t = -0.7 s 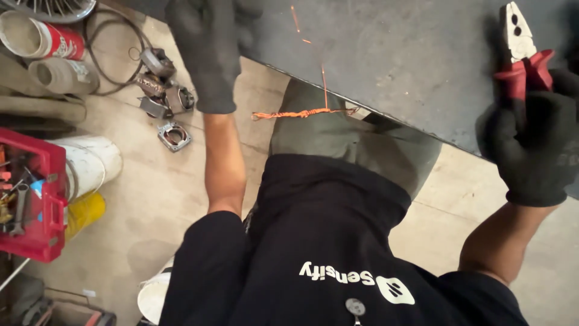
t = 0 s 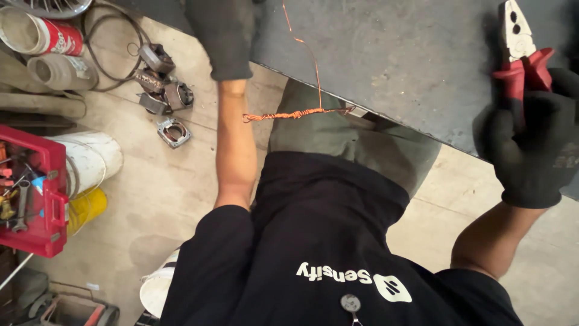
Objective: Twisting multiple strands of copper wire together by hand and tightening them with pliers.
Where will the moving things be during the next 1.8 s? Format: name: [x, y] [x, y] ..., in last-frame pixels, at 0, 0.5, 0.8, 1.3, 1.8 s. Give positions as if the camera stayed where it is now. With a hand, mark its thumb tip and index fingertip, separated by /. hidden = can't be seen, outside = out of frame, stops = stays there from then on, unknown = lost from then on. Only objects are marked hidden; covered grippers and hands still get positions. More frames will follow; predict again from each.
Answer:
red-handled pliers: [524, 62] [524, 64] [519, 62] [503, 59] hidden
left hand: [216, 4]/[211, 14] outside/[209, 13] [206, 2]/outside outside outside
right hand: [511, 113]/[523, 108] [512, 113]/[528, 107] [497, 106]/[527, 98] [517, 98]/[508, 72] unknown

